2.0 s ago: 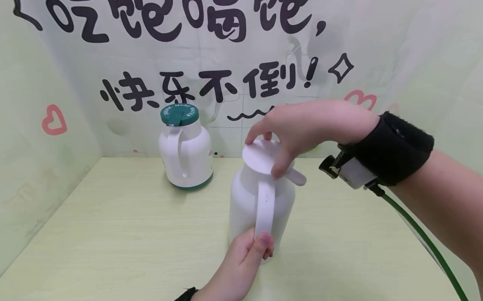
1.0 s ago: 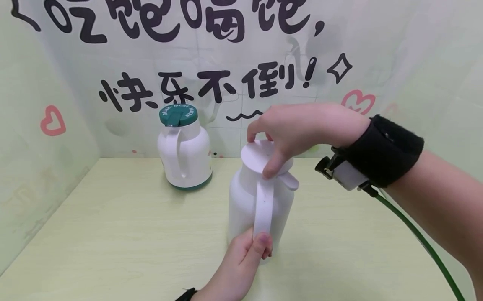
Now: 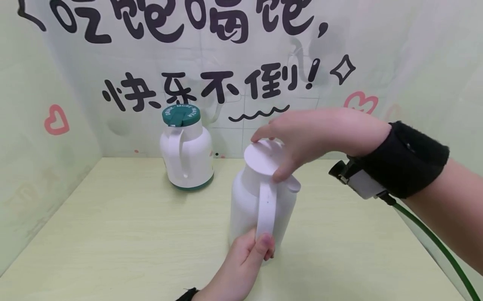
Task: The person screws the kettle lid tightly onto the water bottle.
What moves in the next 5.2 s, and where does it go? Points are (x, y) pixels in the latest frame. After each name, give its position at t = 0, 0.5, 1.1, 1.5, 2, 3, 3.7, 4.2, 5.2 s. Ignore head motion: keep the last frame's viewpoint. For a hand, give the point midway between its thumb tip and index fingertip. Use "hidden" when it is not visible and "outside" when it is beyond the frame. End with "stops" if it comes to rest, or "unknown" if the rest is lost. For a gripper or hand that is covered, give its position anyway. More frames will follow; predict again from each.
right hand: (257, 162) (257, 164) (258, 164) (261, 167) (261, 169) (294, 147) (280, 200) (273, 209) (266, 207)

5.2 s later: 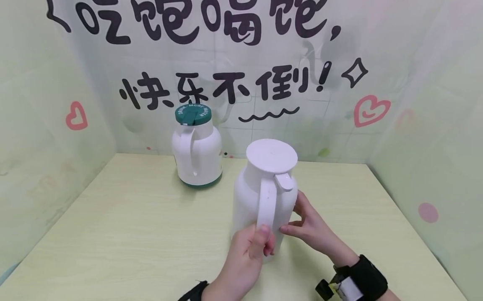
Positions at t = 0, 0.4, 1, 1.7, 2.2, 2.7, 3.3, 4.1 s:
white thermos kettle with handle: (265, 206) (242, 197) (190, 187) (167, 190) (164, 191) (166, 194) (164, 194) (161, 194)
round white kettle lid with lever: (272, 156) (245, 143) (181, 127) (154, 130) (154, 133) (157, 136) (152, 137) (146, 140)
left hand: (264, 237) (237, 227) (175, 213) (142, 211) (139, 210) (141, 209) (135, 210) (130, 213)
right hand: (274, 206) (253, 194) (206, 183) (184, 184) (180, 185) (181, 186) (178, 186) (176, 189)

